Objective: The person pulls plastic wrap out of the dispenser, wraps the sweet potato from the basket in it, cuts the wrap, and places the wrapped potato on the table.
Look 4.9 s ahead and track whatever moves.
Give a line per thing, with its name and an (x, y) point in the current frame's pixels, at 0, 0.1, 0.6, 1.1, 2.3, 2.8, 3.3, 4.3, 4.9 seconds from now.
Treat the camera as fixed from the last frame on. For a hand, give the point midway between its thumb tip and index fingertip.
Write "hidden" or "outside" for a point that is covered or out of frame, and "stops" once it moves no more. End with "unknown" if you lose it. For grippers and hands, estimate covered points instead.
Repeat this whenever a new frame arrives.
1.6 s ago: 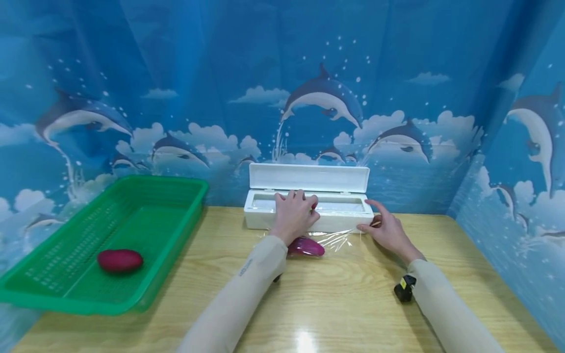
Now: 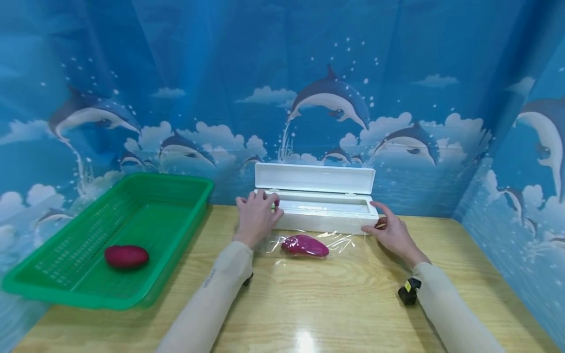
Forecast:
clear plastic wrap sheet: (314, 242) (314, 242) (314, 242) (314, 242) (318, 241) (329, 245) (323, 244) (312, 244) (306, 252)
left hand: (277, 207) (272, 207) (265, 206) (270, 205) (305, 237) (308, 243) (307, 240) (307, 238) (283, 247)
right hand: (367, 214) (367, 213) (367, 213) (367, 213) (363, 209) (358, 226) (344, 228) (323, 252) (328, 259)

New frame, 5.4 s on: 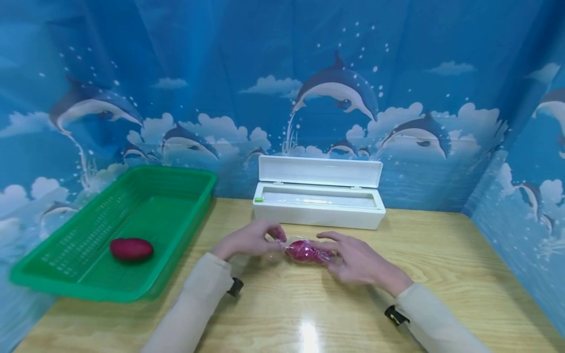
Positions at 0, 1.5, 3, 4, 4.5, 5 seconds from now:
purple sweet potato: (308, 252) (299, 251) (311, 248) (307, 245) (316, 245) (326, 243)
clear plastic wrap sheet: (305, 251) (298, 251) (311, 248) (307, 245) (316, 245) (326, 243)
left hand: (285, 246) (291, 239) (302, 240) (298, 239) (291, 219) (285, 211)
right hand: (317, 253) (297, 246) (319, 249) (315, 241) (320, 240) (327, 245)

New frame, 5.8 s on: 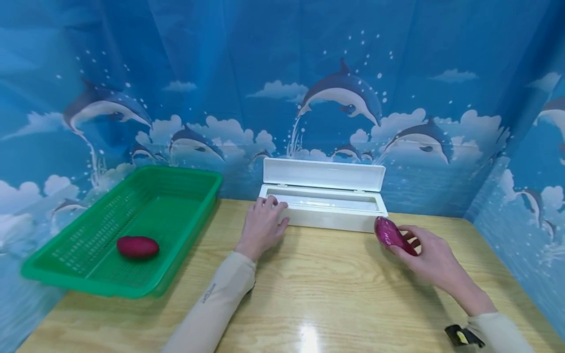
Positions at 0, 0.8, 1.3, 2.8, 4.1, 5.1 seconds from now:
purple sweet potato: (393, 237) (428, 233) (435, 235) (432, 236) (438, 234) (438, 234)
clear plastic wrap sheet: (393, 237) (428, 233) (435, 235) (432, 236) (438, 234) (438, 234)
left hand: (287, 212) (286, 212) (286, 212) (287, 200) (277, 194) (276, 193)
right hand: (392, 239) (430, 236) (439, 237) (430, 221) (370, 201) (364, 203)

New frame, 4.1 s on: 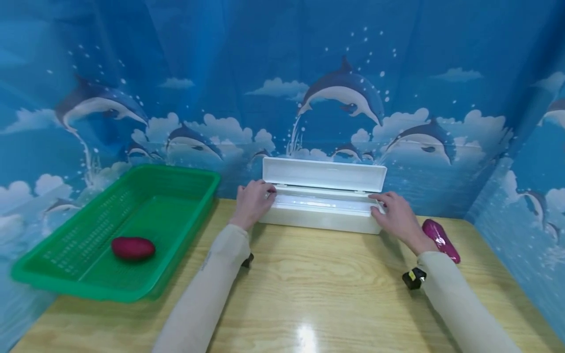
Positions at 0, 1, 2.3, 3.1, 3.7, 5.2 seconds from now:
clear plastic wrap sheet: (321, 204) (319, 202) (323, 197) (325, 193) (324, 187) (327, 180)
left hand: (276, 194) (276, 194) (276, 181) (276, 172) (273, 162) (273, 144)
right hand: (371, 202) (365, 203) (372, 190) (376, 176) (379, 168) (387, 150)

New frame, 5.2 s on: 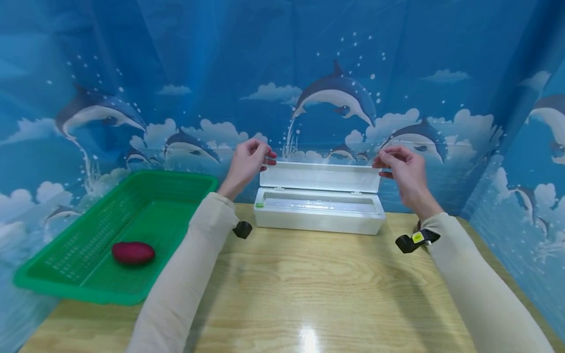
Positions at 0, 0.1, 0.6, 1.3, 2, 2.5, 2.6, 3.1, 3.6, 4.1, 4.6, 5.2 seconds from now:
clear plastic wrap sheet: (321, 180) (321, 179) (321, 175) (323, 171) (324, 167) (324, 165) (324, 165) (327, 175) (328, 197) (327, 228) (325, 244) (322, 258)
left hand: (268, 147) (268, 146) (269, 140) (266, 133) (265, 127) (265, 124) (265, 124) (264, 144) (261, 181) (268, 235) (274, 268) (273, 295)
right hand: (380, 151) (379, 149) (382, 144) (384, 134) (387, 128) (389, 124) (390, 124) (401, 145) (402, 189) (398, 246) (387, 269) (374, 287)

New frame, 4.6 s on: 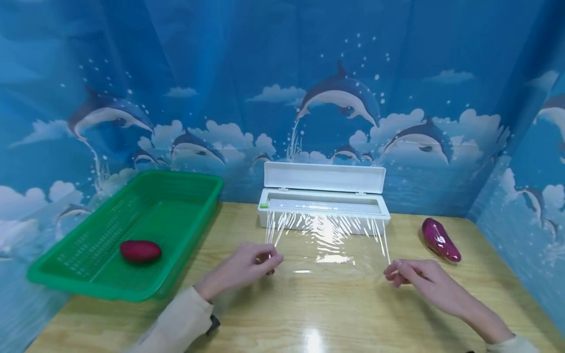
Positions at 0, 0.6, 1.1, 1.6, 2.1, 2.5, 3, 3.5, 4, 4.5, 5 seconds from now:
clear plastic wrap sheet: (328, 244) (326, 258) (328, 259) (325, 259) (322, 259) (326, 259) (324, 260) (321, 260) stops
left hand: (278, 267) (276, 294) (272, 298) (271, 296) (271, 297) (270, 296) (267, 299) (262, 300) (253, 289) (235, 250) (187, 238)
right hand: (391, 270) (378, 288) (390, 270) (379, 300) (371, 285) (383, 298) (378, 299) (375, 279) (373, 292) stops

